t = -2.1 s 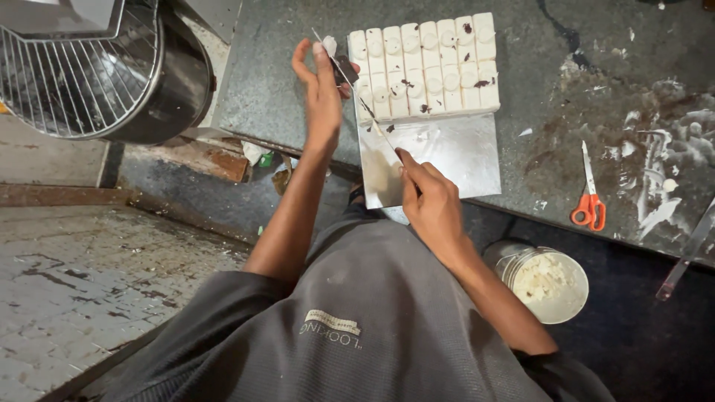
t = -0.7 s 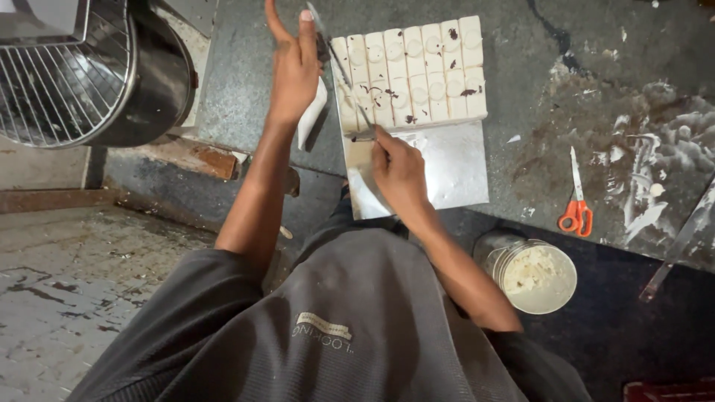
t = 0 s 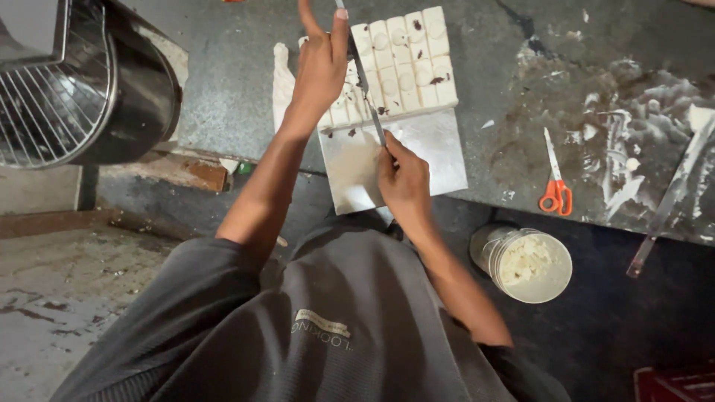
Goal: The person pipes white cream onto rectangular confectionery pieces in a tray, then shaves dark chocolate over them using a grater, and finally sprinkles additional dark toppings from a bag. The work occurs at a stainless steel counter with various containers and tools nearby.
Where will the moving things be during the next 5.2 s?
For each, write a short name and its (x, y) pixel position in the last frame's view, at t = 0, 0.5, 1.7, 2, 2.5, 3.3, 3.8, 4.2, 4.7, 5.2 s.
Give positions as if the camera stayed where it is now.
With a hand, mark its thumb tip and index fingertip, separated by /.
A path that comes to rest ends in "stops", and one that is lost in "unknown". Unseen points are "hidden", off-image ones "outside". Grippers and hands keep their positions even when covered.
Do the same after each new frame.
long serrated knife with black handle: (369, 98) (386, 95) (446, 57) (456, 60) (460, 91) (461, 135) (456, 141) (436, 139) (410, 136) (378, 141)
dark chocolate piece: (351, 47) (367, 35) (428, 3) (439, 2) (446, 40) (451, 81) (441, 87) (421, 89) (395, 90) (352, 105)
left hand: (340, 19)/outside (362, 1)/outside outside outside (448, 6)/outside (455, 51)/(418, 18) (442, 61)/(408, 26) (419, 67)/(385, 35) (390, 68)/(353, 39) (339, 83)/(302, 61)
right hand: (384, 150)/(386, 132) (401, 149)/(404, 128) (445, 113)/(451, 93) (454, 112)/(460, 92) (461, 143)/(466, 126) (462, 184)/(466, 166) (457, 193)/(461, 176) (444, 192)/(448, 175) (423, 192)/(427, 175) (396, 194)/(397, 176)

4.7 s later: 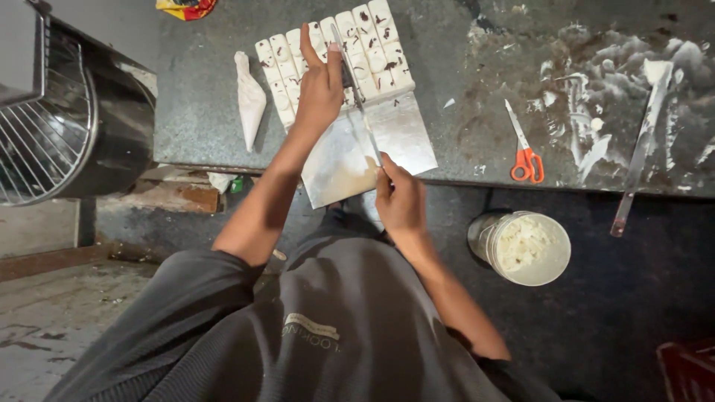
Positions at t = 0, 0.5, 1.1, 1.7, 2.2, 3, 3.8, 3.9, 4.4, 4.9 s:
long serrated knife with black handle: (361, 114) (332, 123) (319, 122) (301, 134) (297, 130) (335, 114) (295, 74) (303, 67) (312, 35) (301, 45)
dark chocolate piece: (345, 75) (306, 94) (282, 103) (270, 111) (260, 110) (251, 115) (275, 33) (281, 30) (295, 11) (284, 14)
left hand: (334, 52)/(298, 31) (288, 73)/(253, 58) (265, 83)/(227, 71) (250, 93)/(213, 82) (238, 91)/(199, 83) (229, 99)/(196, 92) (246, 14)/outside (253, 9)/outside outside outside
right hand: (382, 167)/(384, 151) (356, 173)/(356, 156) (349, 173)/(349, 156) (336, 181)/(334, 165) (329, 176)/(328, 159) (359, 165)/(359, 153) (338, 143)/(325, 108) (340, 133)/(329, 98) (343, 103)/(337, 67) (328, 101)/(327, 72)

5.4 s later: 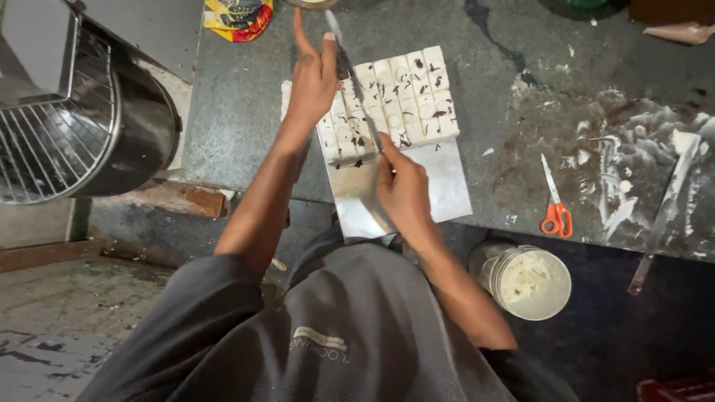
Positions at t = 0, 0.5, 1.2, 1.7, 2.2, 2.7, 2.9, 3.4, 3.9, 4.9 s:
long serrated knife with black handle: (364, 107) (399, 95) (436, 90) (459, 91) (466, 101) (455, 109) (463, 103) (447, 120) (312, 129) (323, 117)
dark chocolate piece: (341, 65) (379, 57) (423, 47) hidden hidden hidden hidden (334, 92) (297, 96) (305, 91)
left hand: (329, 41)/(290, 15) (370, 27)/outside (425, 13)/outside (448, 7)/outside (452, 18)/outside (452, 24)/outside (437, 25)/outside (305, 69)/(333, 77) (260, 79)/(267, 74) (270, 68)/(266, 61)
right hand: (383, 157)/(384, 132) (406, 147)/(410, 122) (442, 140)/(448, 115) (457, 138)/(462, 112) (458, 151)/(465, 126) (454, 156)/(461, 130) (460, 166)/(470, 140) (444, 167)/(454, 145) (354, 182)/(344, 153) (348, 169)/(342, 143)

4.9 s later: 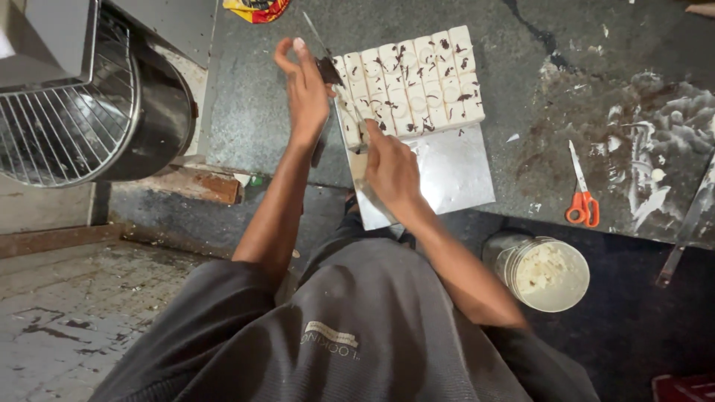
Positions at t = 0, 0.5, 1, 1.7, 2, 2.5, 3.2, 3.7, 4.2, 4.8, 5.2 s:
long serrated knife with black handle: (349, 98) (344, 103) (373, 95) (381, 107) (418, 126) (394, 120) (381, 122) (455, 108) (447, 116) (486, 133) (501, 139)
dark chocolate piece: (330, 71) (324, 66) (319, 69) (314, 115) (329, 126) (349, 117) (289, 133) (298, 152) (309, 144) (295, 137) (272, 124)
left hand: (296, 46)/(289, 40) (296, 41)/(287, 32) (293, 44)/(277, 33) (287, 102)/(282, 93) (296, 110)/(312, 103) (315, 90)/(350, 79) (252, 118)/(288, 120) (271, 128)/(295, 133) (285, 123)/(307, 132) (275, 113)/(291, 130) (288, 116)/(263, 114)
right hand: (373, 153)/(368, 125) (376, 157)/(371, 126) (390, 143)/(389, 115) (397, 163)/(398, 137) (431, 171)/(407, 170) (416, 174)/(424, 152) (402, 174)/(409, 155) (446, 151)/(455, 154) (464, 160)/(474, 161) (466, 162)/(467, 168) (480, 186)/(480, 199)

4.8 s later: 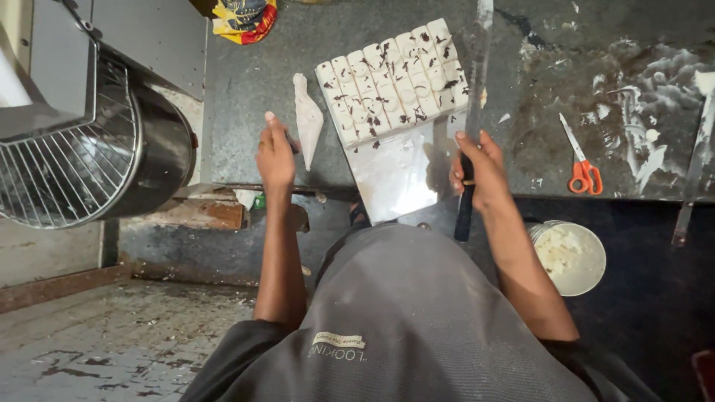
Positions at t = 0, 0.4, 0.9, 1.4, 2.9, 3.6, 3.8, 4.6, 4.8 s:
long serrated knife with black handle: (475, 106) (489, 106) (446, 99) (501, 97) (509, 135) stops
dark chocolate piece: (292, 141) (268, 133) (278, 133) stops
left hand: (270, 117)/(288, 134) (283, 121)/(259, 124) (388, 104)/(388, 81) (330, 123)/(311, 103) (277, 141)/(270, 133) (291, 149)/(284, 139) (300, 160)/(293, 151) (379, 203)/(356, 194) (377, 204)/(359, 198)
right hand: (460, 138)/(462, 144) (476, 156)/(478, 168) (435, 156)/(444, 155) (479, 150)/(488, 146) (405, 88)/(409, 84) (445, 32)/(454, 44) (457, 64)/(459, 59) (488, 89)/(515, 70) (469, 125)/(492, 86)

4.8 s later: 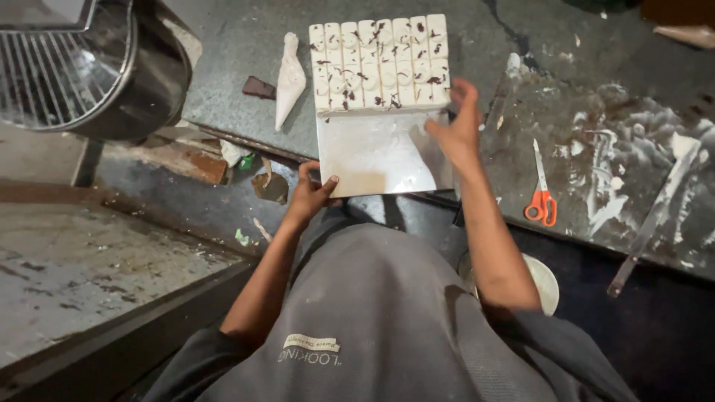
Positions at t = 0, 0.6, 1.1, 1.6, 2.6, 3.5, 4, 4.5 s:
silver tray with white cake pieces: (382, 106) (371, 111) (341, 89) outside stops
left hand: (334, 180)/(320, 171) (334, 170)/(335, 177) (324, 181)/(319, 193) (154, 105)/(163, 98) outside outside outside outside
right hand: (433, 122)/(461, 88) (417, 181)/(415, 183) (386, 166)/(391, 156) (203, 109)/(212, 96) outside unknown

